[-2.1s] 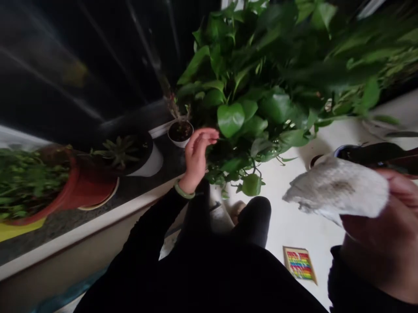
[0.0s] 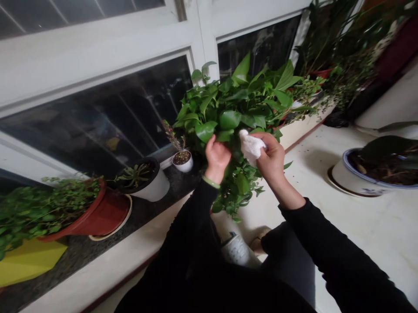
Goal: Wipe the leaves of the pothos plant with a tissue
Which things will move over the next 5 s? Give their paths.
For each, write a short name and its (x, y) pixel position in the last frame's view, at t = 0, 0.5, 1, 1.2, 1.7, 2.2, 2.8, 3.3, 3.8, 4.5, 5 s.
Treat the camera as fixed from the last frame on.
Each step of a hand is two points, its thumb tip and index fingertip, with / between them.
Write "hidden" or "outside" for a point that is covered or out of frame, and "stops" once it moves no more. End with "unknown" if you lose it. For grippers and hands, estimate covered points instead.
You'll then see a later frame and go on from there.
white tissue: (251, 147) (230, 141) (235, 161) (251, 136) (256, 147) (269, 150) (247, 156) (244, 163) (251, 161) (253, 151) (290, 150)
left hand: (216, 134)/(227, 127) (215, 135)/(238, 133) (207, 140)/(234, 131) (211, 138)/(237, 129) (200, 141)/(223, 138) (257, 163)/(254, 146) (232, 138)/(228, 140) (235, 140)/(230, 143) (224, 138)/(225, 141) (265, 177)/(276, 166) (238, 125)/(245, 123)
right hand: (253, 144)/(248, 139) (233, 150)/(228, 132) (238, 157)/(228, 150) (253, 143)/(244, 131) (253, 138)/(241, 134) (269, 143)/(256, 142) (263, 166)/(257, 162) (251, 163)/(253, 157) (261, 150)/(263, 151) (267, 152)/(268, 157) (300, 137)/(300, 138)

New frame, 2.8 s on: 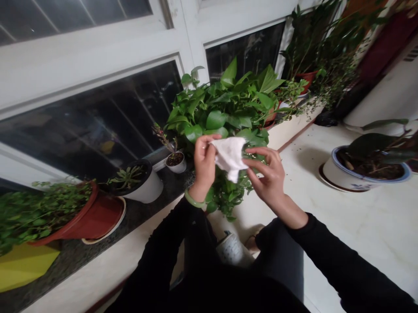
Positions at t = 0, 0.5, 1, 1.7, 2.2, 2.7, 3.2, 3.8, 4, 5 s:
white tissue: (231, 156) (229, 162) (236, 161) (237, 151) (273, 149) (233, 106) (242, 126) (251, 91) (225, 116) (225, 133)
left hand: (215, 140)/(214, 141) (218, 141)/(216, 144) (211, 139)/(212, 142) (248, 175)/(257, 164) (225, 127)/(232, 124) (216, 118)/(231, 115) (209, 117)/(234, 117) (207, 119)/(230, 122) (207, 118)/(232, 122) (217, 122)/(233, 120)
right hand: (246, 165)/(240, 161) (235, 162)/(238, 156) (245, 150)/(249, 151) (249, 151)/(251, 156) (281, 136)/(282, 138) (232, 106)/(231, 106) (232, 138)/(225, 131) (257, 87)/(247, 93) (231, 116)/(223, 111) (226, 136)/(224, 135)

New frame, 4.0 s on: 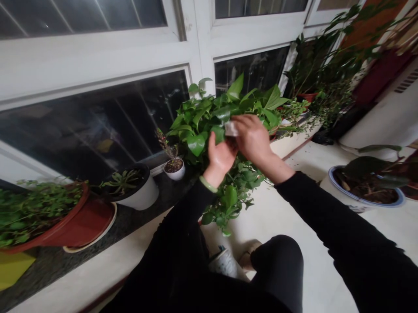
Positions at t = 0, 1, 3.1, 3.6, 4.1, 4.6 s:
white tissue: (231, 129) (229, 145) (230, 133) (230, 136) (229, 153) (254, 129)
left hand: (212, 129)/(237, 135) (222, 134)/(237, 133) (233, 144)/(231, 134) (235, 144)/(233, 132) (226, 135)/(226, 131) (231, 143)/(229, 134)
right hand: (237, 129)/(228, 123) (230, 148)/(227, 147) (231, 135)/(229, 133) (232, 135)/(230, 133) (231, 155)/(227, 153) (252, 132)/(248, 126)

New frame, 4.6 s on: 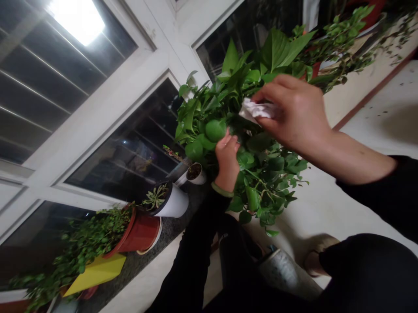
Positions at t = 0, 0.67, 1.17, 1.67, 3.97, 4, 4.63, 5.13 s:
white tissue: (255, 110) (236, 110) (240, 110) (244, 110) (225, 115) (226, 120) (237, 153) (326, 144)
left hand: (237, 135)/(231, 126) (234, 138)/(232, 128) (228, 131)/(230, 121) (219, 126)/(224, 122) (228, 135)/(224, 128) (228, 135)/(224, 128) (281, 230)/(283, 199) (299, 170)/(288, 155)
right hand: (253, 116)/(247, 109) (240, 108)/(235, 107) (241, 97)/(241, 94) (241, 92)/(241, 87) (230, 116)/(227, 120) (230, 117)/(228, 122) (237, 155)/(236, 157) (325, 145)/(327, 136)

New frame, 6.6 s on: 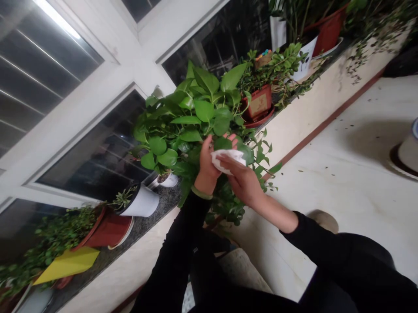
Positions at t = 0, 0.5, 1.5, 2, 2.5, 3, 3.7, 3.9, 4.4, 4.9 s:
white tissue: (227, 159) (231, 142) (250, 104) (229, 123) (260, 122) (243, 137) (262, 147) (242, 165) (235, 139) (232, 167)
right hand: (227, 171)/(214, 163) (228, 152)/(219, 145) (245, 100)/(246, 91) (223, 138)/(208, 126) (257, 131)/(246, 113) (240, 148)/(225, 130) (266, 150)/(257, 140) (250, 170)/(237, 155) (236, 148)/(225, 133) (232, 168)/(224, 159)

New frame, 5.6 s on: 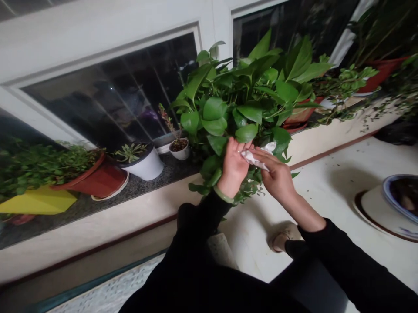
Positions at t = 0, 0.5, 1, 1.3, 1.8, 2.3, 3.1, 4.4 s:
white tissue: (257, 156) (248, 140) (251, 141) (264, 147) (247, 164) (252, 150) (247, 145) (250, 143)
left hand: (231, 138)/(243, 134) (239, 139)/(246, 131) (239, 137)/(245, 128) (237, 138)/(245, 131) (213, 150)/(213, 143) (222, 137)/(225, 137) (230, 144)/(225, 145) (215, 142)/(232, 138)
right hand: (262, 168)/(246, 156) (243, 149)/(231, 141) (248, 151)/(237, 141) (266, 154)/(257, 143) (252, 162)/(244, 155) (258, 148)/(250, 138) (249, 143)/(246, 139) (252, 148)/(248, 137)

